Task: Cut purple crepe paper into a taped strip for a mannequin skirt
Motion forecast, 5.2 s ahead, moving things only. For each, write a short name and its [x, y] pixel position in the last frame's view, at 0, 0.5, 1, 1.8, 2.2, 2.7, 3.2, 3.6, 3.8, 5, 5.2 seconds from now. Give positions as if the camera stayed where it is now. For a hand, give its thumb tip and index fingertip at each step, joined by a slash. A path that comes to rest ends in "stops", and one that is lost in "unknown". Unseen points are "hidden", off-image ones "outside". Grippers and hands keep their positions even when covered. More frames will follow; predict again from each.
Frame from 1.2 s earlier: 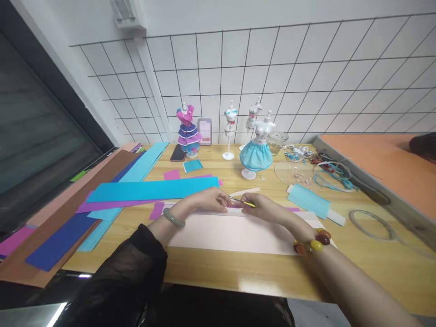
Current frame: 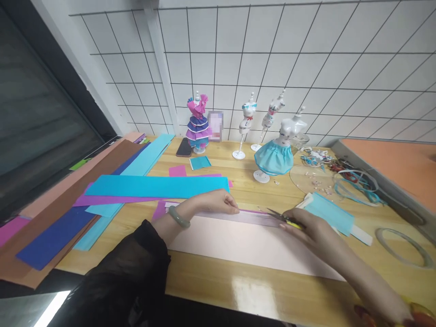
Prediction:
yellow and black thread snips: [285, 219] [261, 225] [260, 219] [258, 220] [252, 216] [248, 216] [247, 217] [245, 215] [245, 215] [241, 214] [236, 215]
narrow pale pink paper strip: hidden hidden hidden hidden hidden hidden hidden [245, 212] [244, 212] [234, 211] [231, 211]
left hand: [237, 213]/[236, 214] [238, 213]/[236, 215] [235, 211]/[237, 213] [238, 212]/[238, 215] [237, 211]/[238, 215] [237, 211]/[238, 214] [237, 212]/[238, 214] [238, 213]/[239, 215] [238, 212]/[239, 214] [223, 212]/[225, 212] [219, 212]/[220, 211]
right hand: [281, 224]/[282, 221] [264, 227]/[266, 229] [260, 223]/[264, 225] [259, 223]/[260, 223] [252, 219]/[256, 221] [247, 218]/[251, 222] [247, 218]/[251, 222] [242, 218]/[246, 219] [242, 217]/[247, 220] [236, 217]/[241, 222] [235, 218]/[240, 221]

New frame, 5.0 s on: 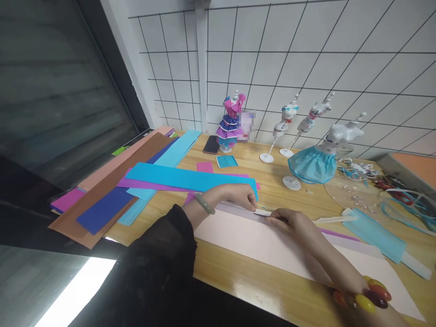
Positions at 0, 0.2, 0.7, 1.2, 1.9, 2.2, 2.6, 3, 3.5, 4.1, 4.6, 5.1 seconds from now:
yellow and black thread snips: [271, 217] [266, 217] [262, 214] [260, 215] [255, 212] [256, 213] [248, 211] [248, 211] [244, 209] [243, 211] [237, 208] [238, 208]
wide pale pink crepe paper sheet: [275, 245] [275, 246] [274, 245] [274, 245] [274, 247] [275, 245] [275, 245] [275, 245] [274, 244] [271, 245] [267, 243] [266, 244]
narrow pale pink paper strip: [264, 213] [262, 213] [257, 211] [256, 211] [301, 218] [301, 218] [295, 216] [293, 216] [288, 214] [286, 216] [280, 213] [279, 214]
left hand: [253, 212]/[254, 212] [249, 211]/[249, 211] [248, 211]/[248, 211] [245, 210]/[246, 209] [244, 210]/[244, 209] [240, 208]/[240, 207] [239, 208]/[239, 207] [240, 207]/[240, 206] [239, 207]/[240, 206] [227, 206]/[226, 204] stops
right hand: [267, 219]/[270, 225] [267, 220]/[269, 223] [259, 217]/[262, 220] [260, 218]/[263, 221] [254, 214]/[257, 219] [253, 215]/[257, 219] [248, 212]/[251, 216] [248, 212]/[251, 217] [243, 210]/[247, 216] [243, 212]/[246, 216] [237, 209]/[240, 212] [236, 209]/[240, 214]

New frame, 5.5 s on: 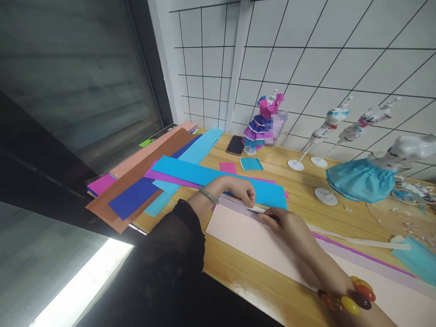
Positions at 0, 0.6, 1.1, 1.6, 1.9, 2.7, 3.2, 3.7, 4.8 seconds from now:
yellow and black thread snips: [260, 213] [259, 213] [256, 211] [254, 210] [253, 209] [247, 206] [243, 204] [241, 203] [237, 201]
narrow pale pink paper strip: [313, 228] [312, 228] [311, 227] [309, 226] [309, 227] [303, 226] [300, 224] [296, 224] [291, 224]
left hand: [252, 209]/[251, 208] [248, 208]/[248, 206] [245, 205]/[244, 204] [245, 205]/[244, 203] [238, 204]/[237, 201] [237, 203]/[238, 200] [237, 202]/[237, 200] [235, 203]/[237, 201] [229, 198]/[229, 197]
right hand: [260, 215]/[261, 219] [257, 215]/[258, 218] [254, 212]/[256, 216] [250, 210]/[253, 215] [250, 210]/[253, 215] [243, 207]/[247, 212] [240, 206]/[243, 211] [236, 204]/[239, 209] [229, 202]/[234, 206]

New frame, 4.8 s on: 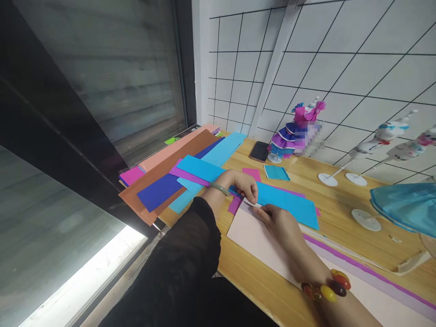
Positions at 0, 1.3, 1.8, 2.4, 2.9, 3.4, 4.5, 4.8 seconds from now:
yellow and black thread snips: [258, 209] [325, 282] [330, 290] [330, 290] [330, 290] [330, 290] [366, 310] outside
wide pale pink crepe paper sheet: [327, 280] [322, 285] [322, 285] [322, 285] [322, 285] [322, 285] [370, 308] [349, 288]
narrow pale pink paper strip: [334, 244] [398, 245] hidden hidden hidden hidden hidden hidden
left hand: [255, 205]/[253, 204] [266, 200]/[256, 200] [343, 234]/[319, 233] [276, 218]/[260, 220] [358, 244]/[333, 243] [347, 264]/[334, 266] [321, 263]/[320, 261] [337, 262]/[326, 262]
right hand: [255, 209]/[257, 214] [350, 296]/[344, 286] [365, 269]/[367, 232] outside outside outside outside outside

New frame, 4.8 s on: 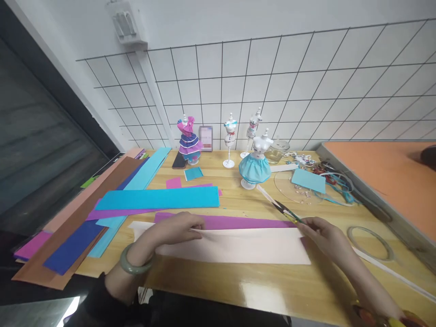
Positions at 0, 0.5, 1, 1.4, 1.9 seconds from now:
yellow and black thread snips: [289, 213] [295, 216] [327, 213] [315, 207] [325, 217]
wide pale pink crepe paper sheet: [221, 244] [181, 214] [151, 192] stops
narrow pale pink paper strip: [337, 243] [337, 243] [337, 243] [337, 243] [292, 218]
right hand: [299, 225]/[299, 228] [305, 226]/[305, 230] [341, 228]/[340, 233] [311, 217]/[310, 217] [297, 224]/[292, 226]

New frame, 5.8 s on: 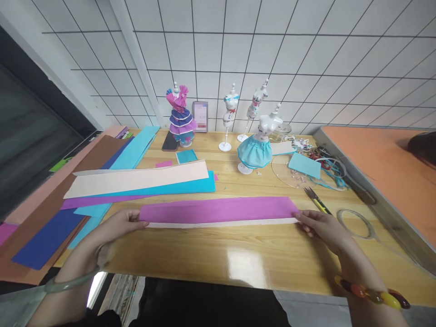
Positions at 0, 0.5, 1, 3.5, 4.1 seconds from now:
narrow pale pink paper strip: [223, 223] [242, 207] [246, 208] [265, 244] [229, 237]
purple crepe paper sheet: [219, 210] [239, 197] [246, 197] [240, 198] [240, 198]
left hand: [153, 225]/[150, 226] [164, 206]/[159, 209] [178, 203]/[168, 207] [233, 250]/[217, 256] [201, 223]/[199, 223]

